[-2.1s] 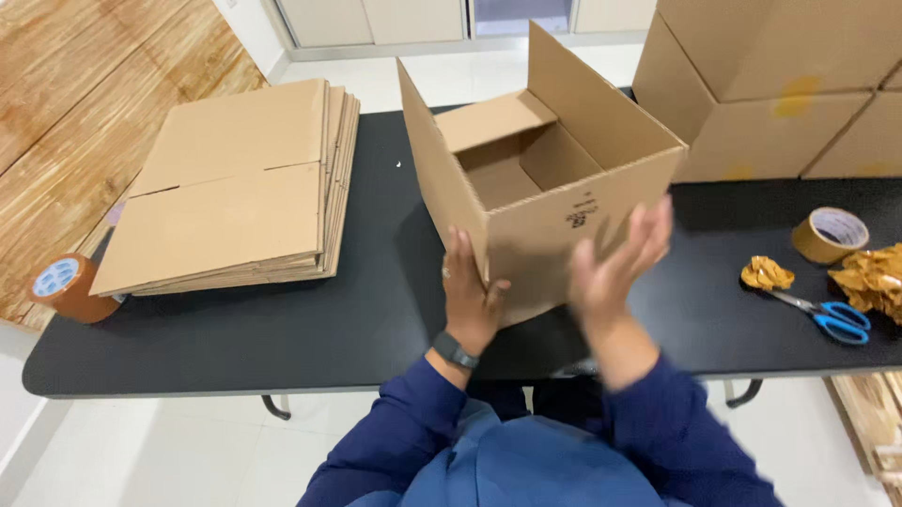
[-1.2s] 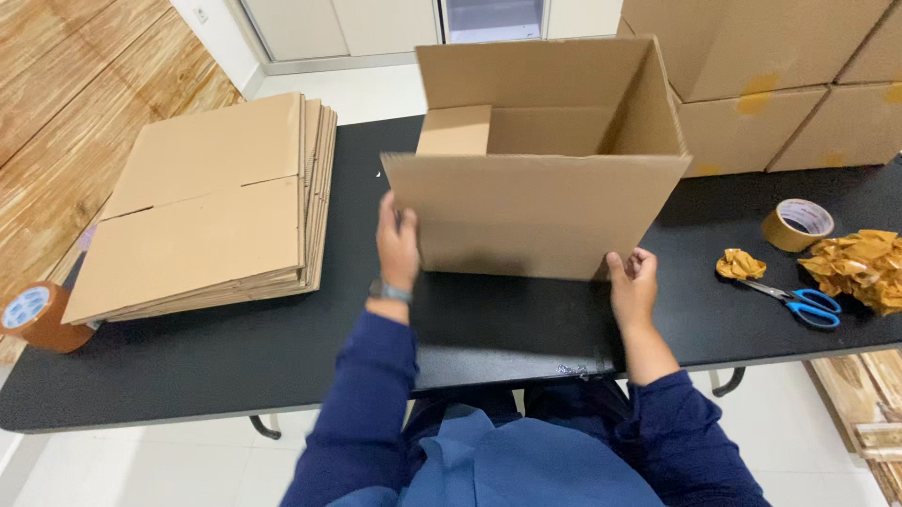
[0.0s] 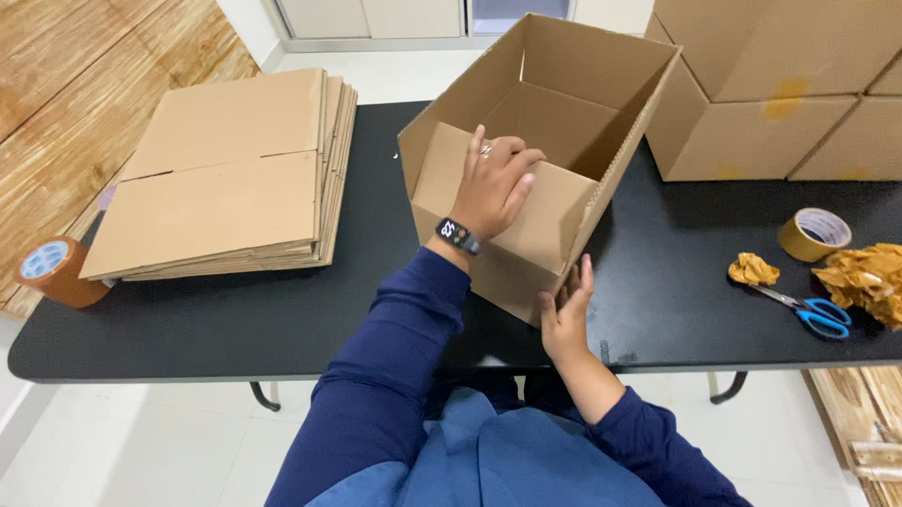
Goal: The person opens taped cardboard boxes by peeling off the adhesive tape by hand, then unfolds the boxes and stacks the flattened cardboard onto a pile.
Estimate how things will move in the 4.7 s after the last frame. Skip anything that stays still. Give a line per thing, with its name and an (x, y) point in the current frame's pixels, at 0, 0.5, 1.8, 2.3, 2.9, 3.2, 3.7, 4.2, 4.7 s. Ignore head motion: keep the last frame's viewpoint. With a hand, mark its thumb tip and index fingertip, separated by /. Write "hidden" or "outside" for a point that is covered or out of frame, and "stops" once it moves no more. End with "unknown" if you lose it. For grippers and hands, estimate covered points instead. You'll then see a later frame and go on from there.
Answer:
open brown cardboard box: (533, 166) (519, 160) (504, 154) (508, 156) (518, 167) (523, 167) (524, 169) (534, 141) (518, 140)
left hand: (532, 177)/(544, 158) (440, 208)/(406, 170) (450, 265)/(430, 247) (458, 268)/(427, 239) (425, 259)/(403, 225) (421, 213)/(418, 177) (439, 196)/(436, 173) (427, 218)/(405, 183) (443, 292)/(423, 248)
right hand: (539, 290)/(587, 259) (527, 303)/(577, 267) (502, 287)/(545, 228) (445, 232)/(471, 175) (627, 248)/(674, 216) (588, 286)/(643, 251) (575, 273)/(619, 271) (598, 230)/(610, 218) (595, 219)/(613, 200)

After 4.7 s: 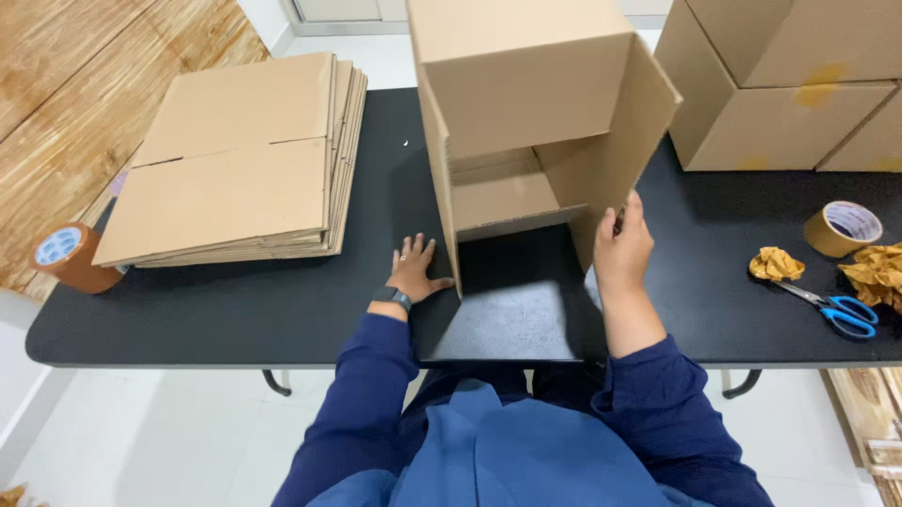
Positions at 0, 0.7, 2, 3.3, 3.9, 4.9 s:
open brown cardboard box: (533, 130) (544, 126) (518, 139) (518, 128) (526, 143) (500, 137)
left hand: (453, 285)/(433, 240) (457, 232)/(443, 205) (440, 246)/(431, 225) (401, 207)/(340, 185) (421, 236)/(416, 225) (413, 238)/(407, 236)
right hand: (611, 212)/(632, 193) (601, 231)/(611, 226) (547, 269)/(560, 265) (610, 232)/(654, 212) (586, 264)/(642, 239) (602, 247)/(613, 227)

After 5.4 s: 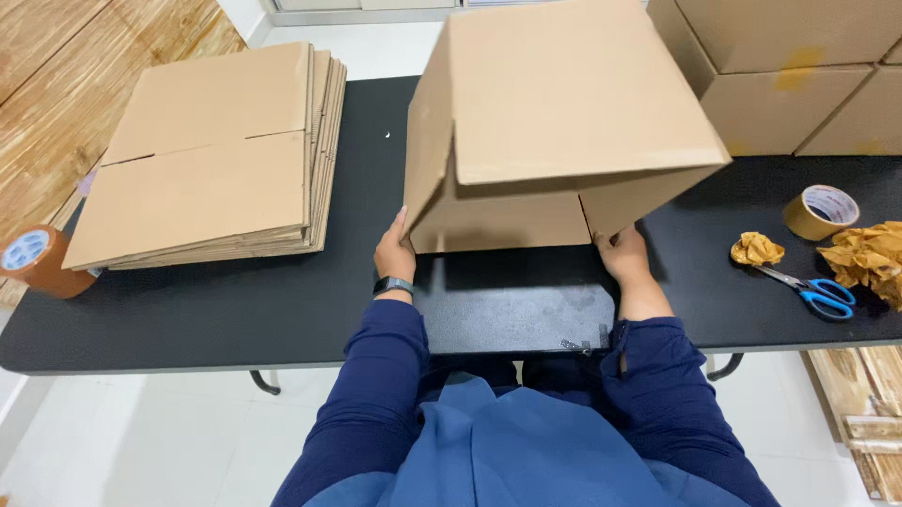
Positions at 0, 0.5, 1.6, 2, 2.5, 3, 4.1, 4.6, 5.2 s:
open brown cardboard box: (550, 127) (537, 163) (528, 183) (501, 203) (478, 185) (501, 201) (183, 148) stops
left hand: (404, 234)/(401, 208) (379, 245)/(393, 219) (370, 262)/(356, 247) (375, 255)/(369, 245) (412, 264)/(401, 264) (389, 263)/(387, 260) (81, 258)/(54, 264) (100, 247)/(67, 265) (120, 246)/(92, 248)
right hand: (600, 236)/(606, 232) (598, 231)/(608, 225) (641, 223)/(636, 224) (652, 208)/(639, 210) (505, 306)/(524, 278) (599, 294)/(600, 271) (331, 192)/(327, 173) (300, 199)/(303, 185) (292, 216)/(293, 197)

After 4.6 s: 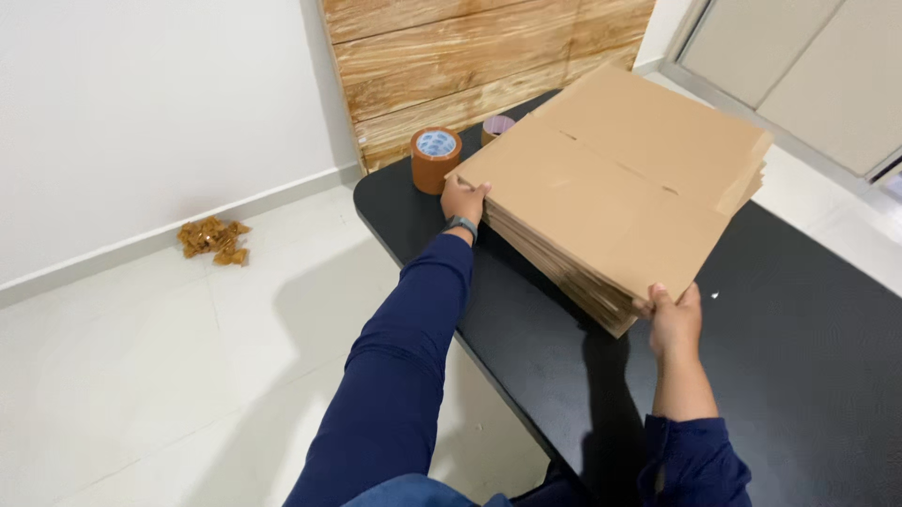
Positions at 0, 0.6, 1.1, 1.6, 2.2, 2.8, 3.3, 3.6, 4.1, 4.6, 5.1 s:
left hand: (487, 183)/(455, 174) (485, 184)/(469, 170) (514, 201)/(498, 186) (774, 463)/(797, 448) outside outside outside outside outside unknown
right hand: (659, 284)/(671, 274) (638, 291)/(654, 277) (637, 305)/(649, 284) outside outside outside outside outside outside unknown

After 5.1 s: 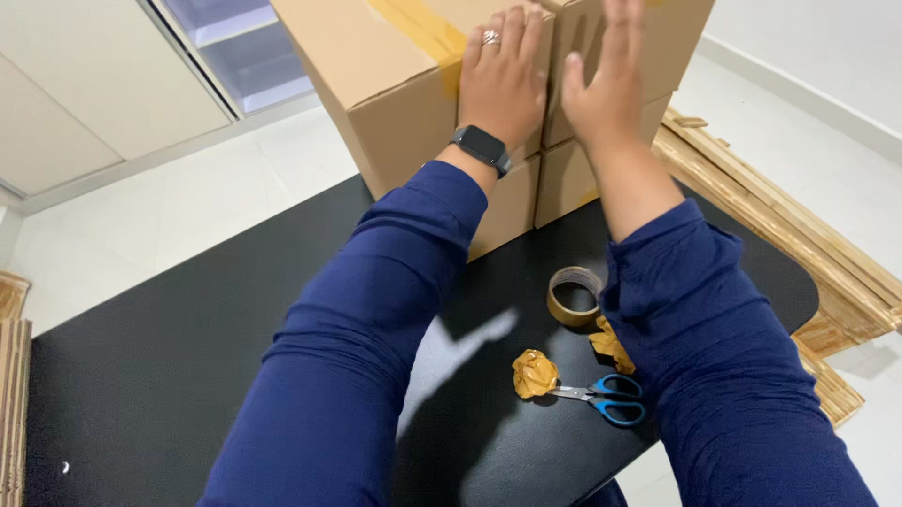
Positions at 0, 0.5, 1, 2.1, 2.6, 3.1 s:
cardboard box sealed with yellow tape: (416, 85) (415, 109) (438, 110) (228, 364) (221, 363) (225, 356)
left hand: (532, 71)/(535, 10) (506, 94)/(514, 45) (399, 155)/(363, 108) outside outside/(164, 504) (245, 492)/(205, 470)
right hand: (577, 54)/outside (514, 91)/(532, 35) (471, 112)/(481, 57) (275, 462)/(256, 437) (256, 486)/(214, 463) (265, 463)/(224, 450)

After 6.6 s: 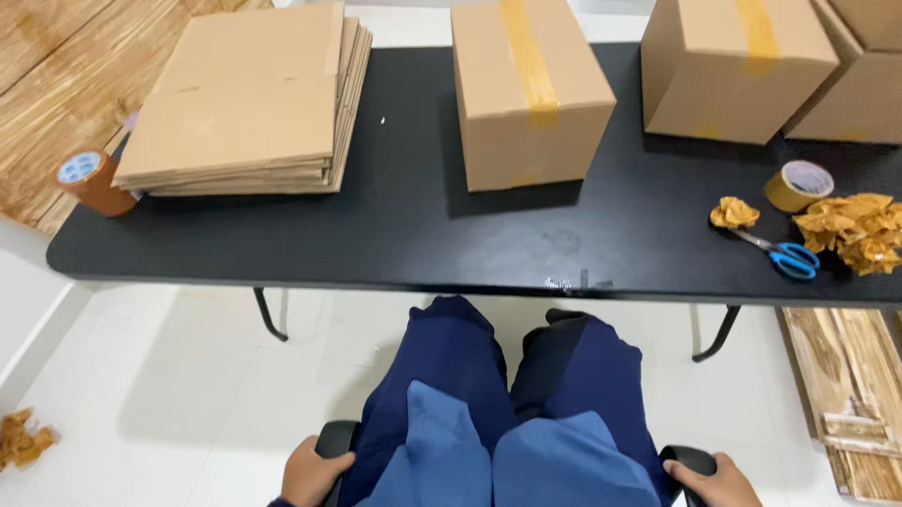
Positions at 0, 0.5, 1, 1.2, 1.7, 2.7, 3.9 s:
cardboard box sealed with yellow tape: (527, 96) (527, 96) (527, 96) (527, 96) (504, 202) (518, 205) (514, 210)

